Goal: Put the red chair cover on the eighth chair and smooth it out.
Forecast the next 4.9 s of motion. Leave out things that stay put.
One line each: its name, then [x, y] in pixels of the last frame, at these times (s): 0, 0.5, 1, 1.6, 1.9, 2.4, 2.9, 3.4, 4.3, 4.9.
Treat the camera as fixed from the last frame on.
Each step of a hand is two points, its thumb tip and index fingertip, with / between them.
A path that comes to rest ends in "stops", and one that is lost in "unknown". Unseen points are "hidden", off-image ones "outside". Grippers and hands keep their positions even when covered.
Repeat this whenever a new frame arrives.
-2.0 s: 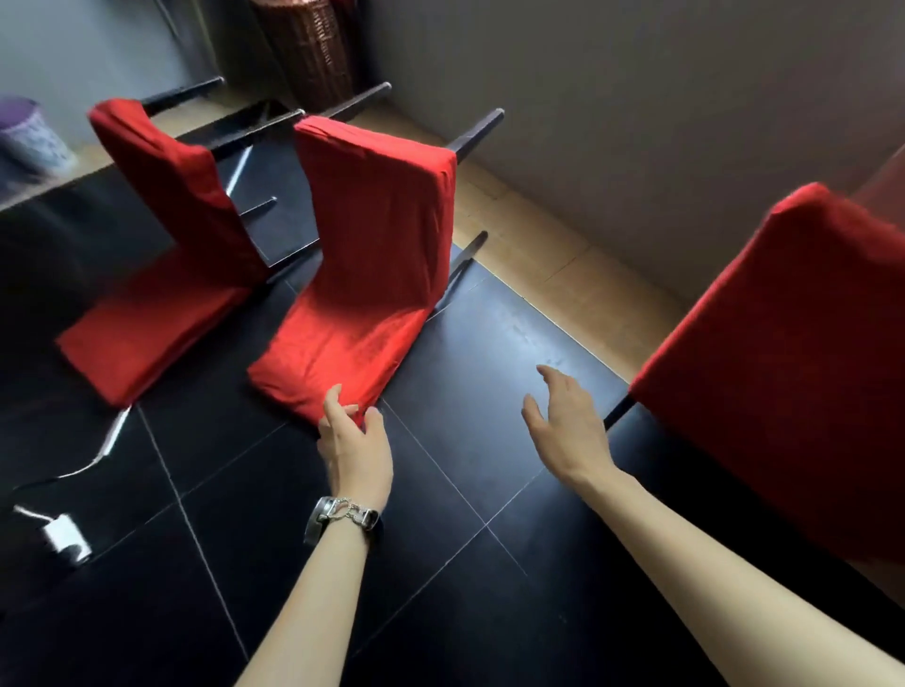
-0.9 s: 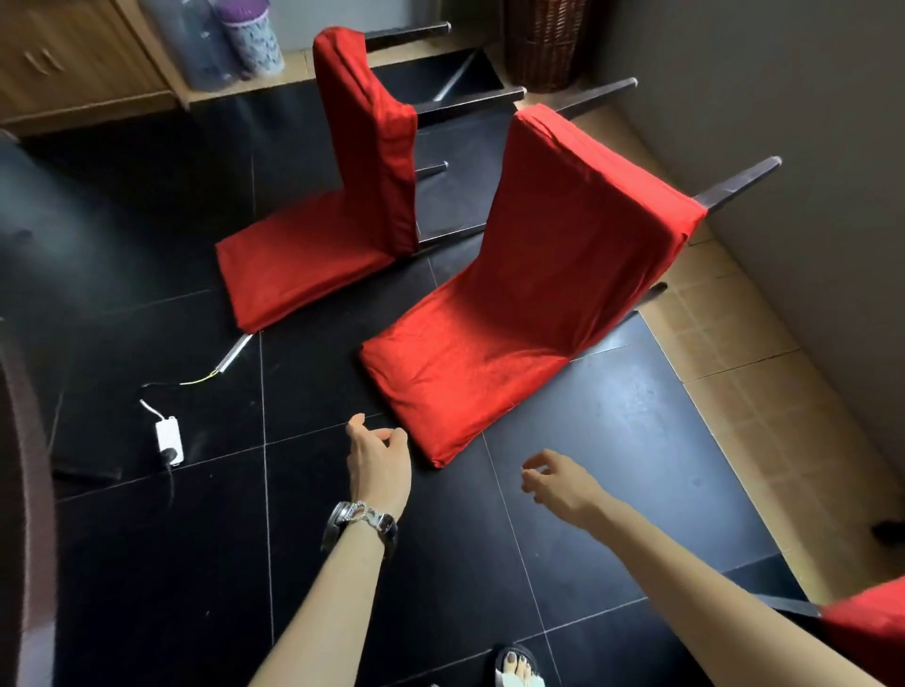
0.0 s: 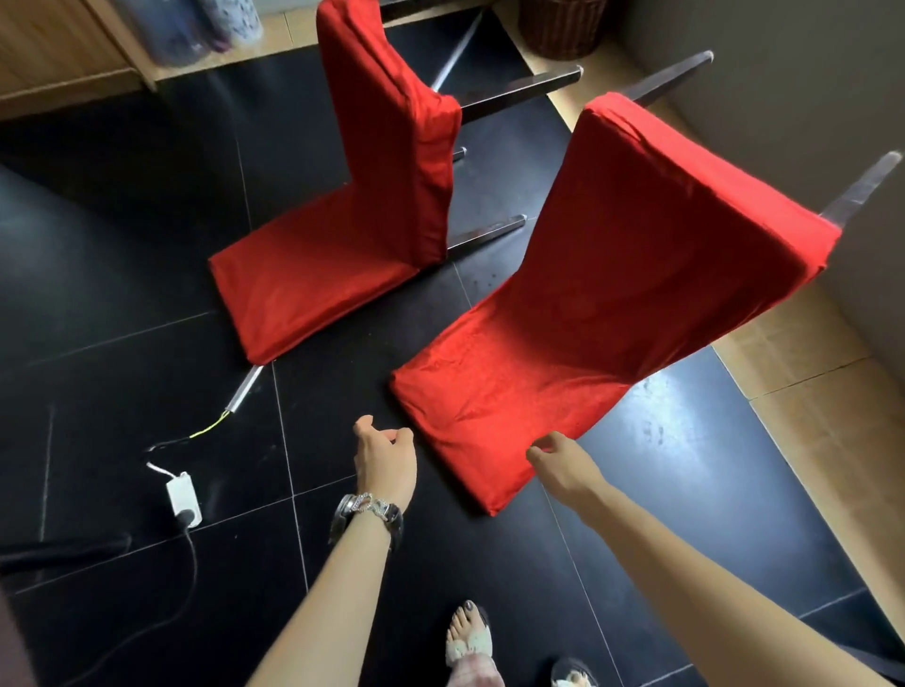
chair with red cover: [580, 319] [580, 319] [580, 319] [558, 347] [561, 347] [560, 344] [570, 347] [576, 345] [582, 348] [599, 349]
left hand: [396, 430]/[364, 414] [434, 427]/[410, 422] [437, 435]/[413, 440] [433, 412]/[422, 429] [430, 409]/[420, 420] [433, 415]/[428, 418] [445, 416]/[443, 421] [442, 416]/[438, 425] [462, 426]/[457, 442] [455, 435]/[444, 468]
right hand: [534, 453]/[539, 460] [524, 447]/[540, 446] [519, 439]/[545, 470] [528, 443]/[533, 453] [529, 442]/[530, 450] [530, 441]/[523, 457] [543, 451]/[539, 465] [548, 453]/[544, 461] [588, 461]/[579, 478] [613, 476]/[600, 503]

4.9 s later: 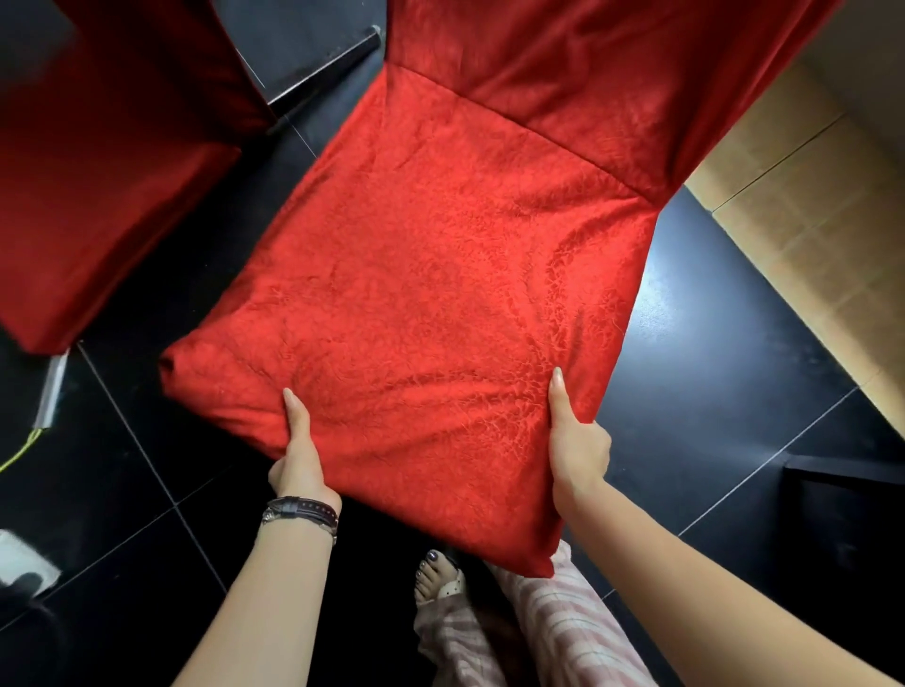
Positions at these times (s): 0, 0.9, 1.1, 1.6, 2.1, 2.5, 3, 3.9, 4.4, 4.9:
chair with red cover: [502, 177] outside outside outside hidden hidden hidden hidden hidden hidden
left hand: [293, 383]/[315, 429] [287, 198]/[296, 319] [573, 49]/outside unknown
right hand: [558, 367]/[550, 407] [766, 181]/[738, 274] [853, 74]/[804, 184] outside unknown

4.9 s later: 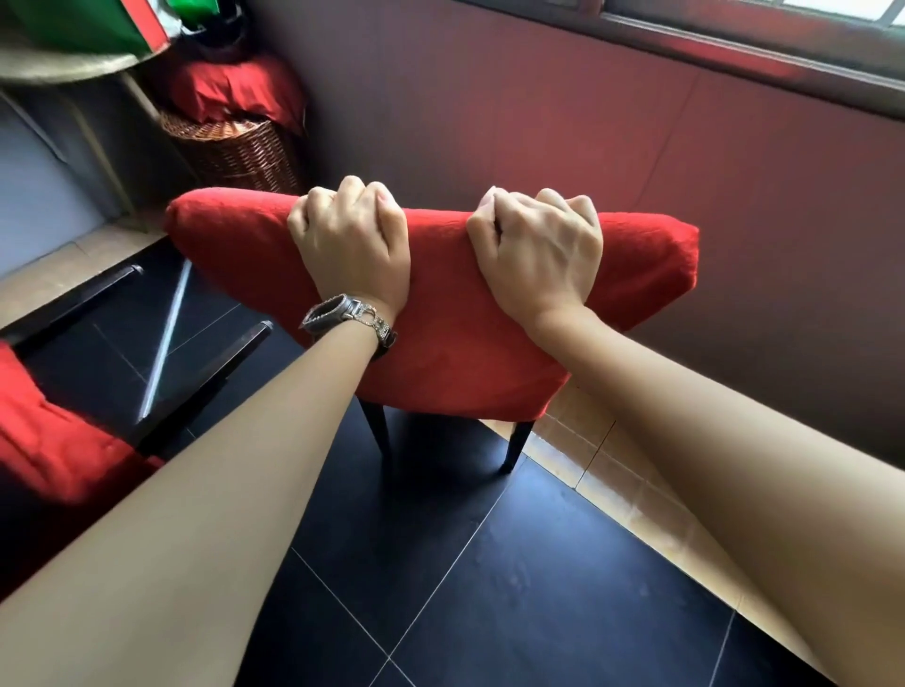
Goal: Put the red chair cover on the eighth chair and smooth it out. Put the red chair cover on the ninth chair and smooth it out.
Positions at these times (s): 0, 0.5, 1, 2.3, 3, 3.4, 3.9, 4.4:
chair with red cover: [450, 319] [464, 357] [325, 391] hidden hidden hidden hidden hidden
left hand: [371, 193]/[371, 219] [382, 233]/[372, 195] [126, 636]/[26, 604] outside outside outside outside outside
right hand: [497, 195]/[505, 239] [494, 215]/[503, 209] [317, 433]/[326, 356] outside outside outside outside outside

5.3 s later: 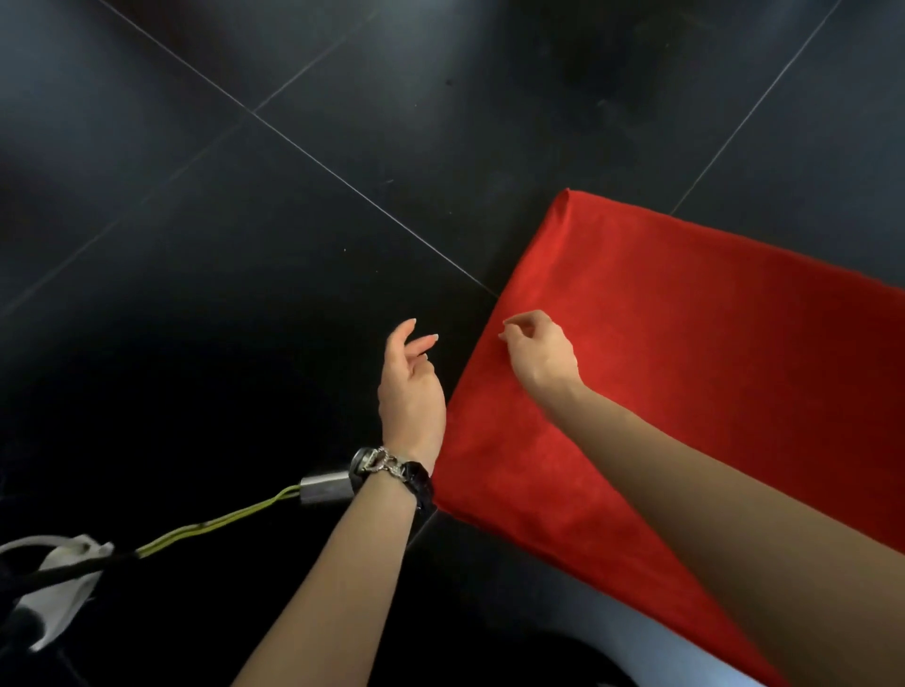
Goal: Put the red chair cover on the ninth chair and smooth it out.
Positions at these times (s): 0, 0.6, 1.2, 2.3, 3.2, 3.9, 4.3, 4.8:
chair with red cover: [764, 411] [764, 411] [672, 421] [718, 406] hidden hidden hidden hidden
left hand: [417, 360]/[416, 316] [432, 358]/[429, 318] [445, 373]/[431, 343] [511, 401]/[473, 404] unknown
right hand: [513, 321]/[503, 319] [452, 340]/[476, 340] [452, 355]/[482, 345] [460, 331]/[487, 331] outside/[853, 14] unknown

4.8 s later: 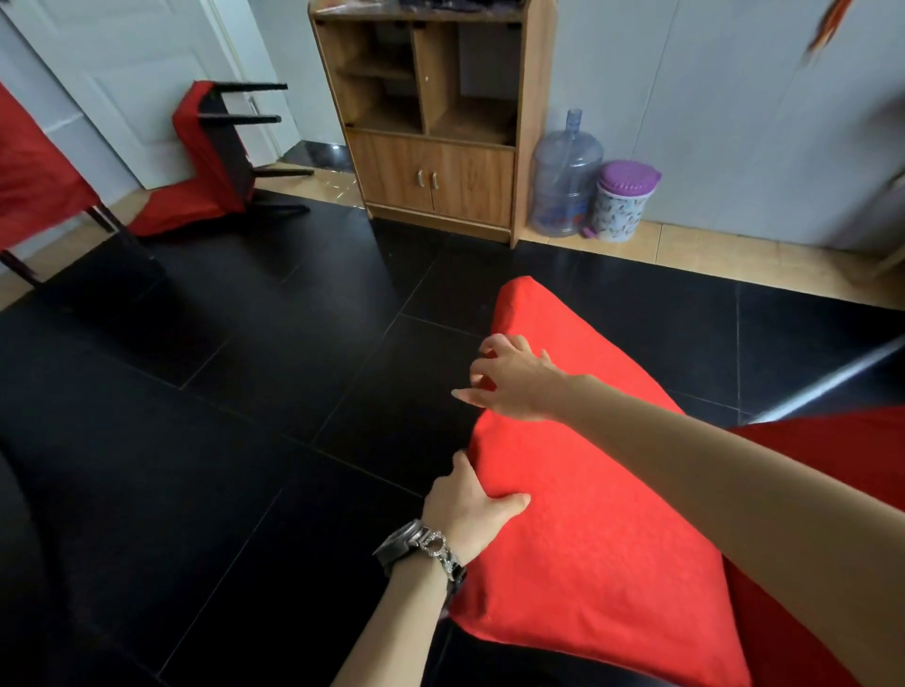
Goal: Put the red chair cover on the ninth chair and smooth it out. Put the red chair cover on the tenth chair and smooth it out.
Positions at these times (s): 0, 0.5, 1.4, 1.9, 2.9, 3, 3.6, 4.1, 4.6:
chair with red cover: [693, 567] [767, 553] [874, 560] outside outside outside outside outside hidden
left hand: [527, 490]/[478, 461] [669, 429]/[619, 400] [826, 457]/[811, 460] outside outside outside [782, 345]/[636, 262] [219, 344]/[220, 351] [194, 205]/[211, 213]
right hand: [456, 389]/[470, 384] [594, 331]/[600, 263] [690, 309]/[681, 301] [880, 279]/[859, 268] outside outside outside/[833, 261] [396, 219]/[406, 230] [302, 134]/[311, 149]

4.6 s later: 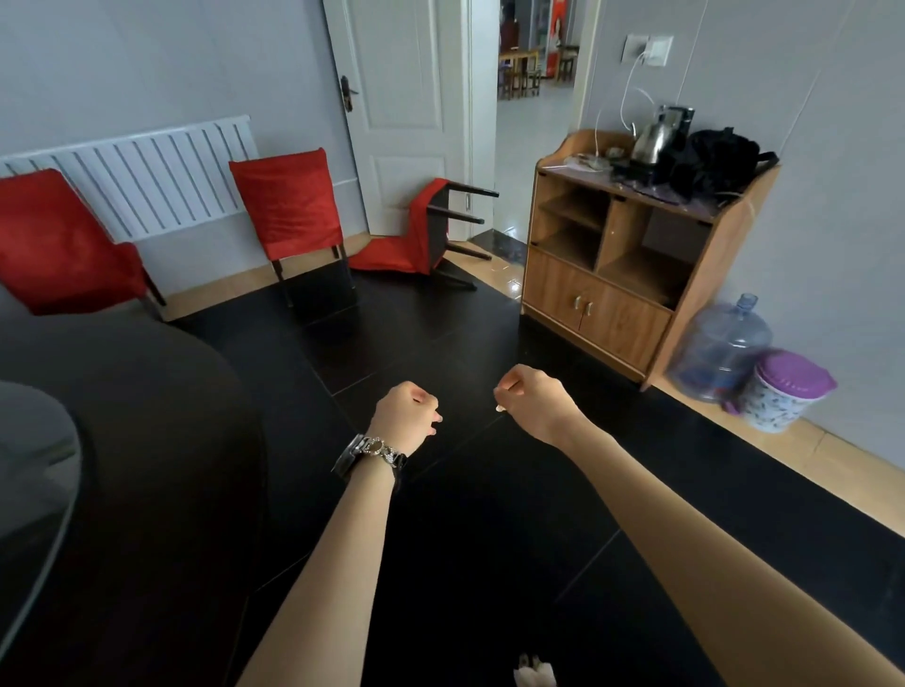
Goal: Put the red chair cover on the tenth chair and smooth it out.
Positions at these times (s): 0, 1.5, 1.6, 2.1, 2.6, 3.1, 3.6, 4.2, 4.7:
left hand: [428, 398]/[434, 403] [368, 249]/[369, 257] [372, 244]/[373, 252] [387, 194]/[389, 201] [375, 177]/[377, 184] [369, 158]/[371, 164] [372, 145]/[374, 150] [360, 138]/[361, 143] [346, 134]/[348, 138]
right hand: [496, 388]/[498, 388] [401, 249]/[403, 253] [403, 247]/[405, 251] [414, 201]/[414, 206] [394, 180]/[394, 183] [387, 161]/[388, 164] [390, 149]/[390, 152] [380, 142]/[379, 146] [365, 137]/[366, 141]

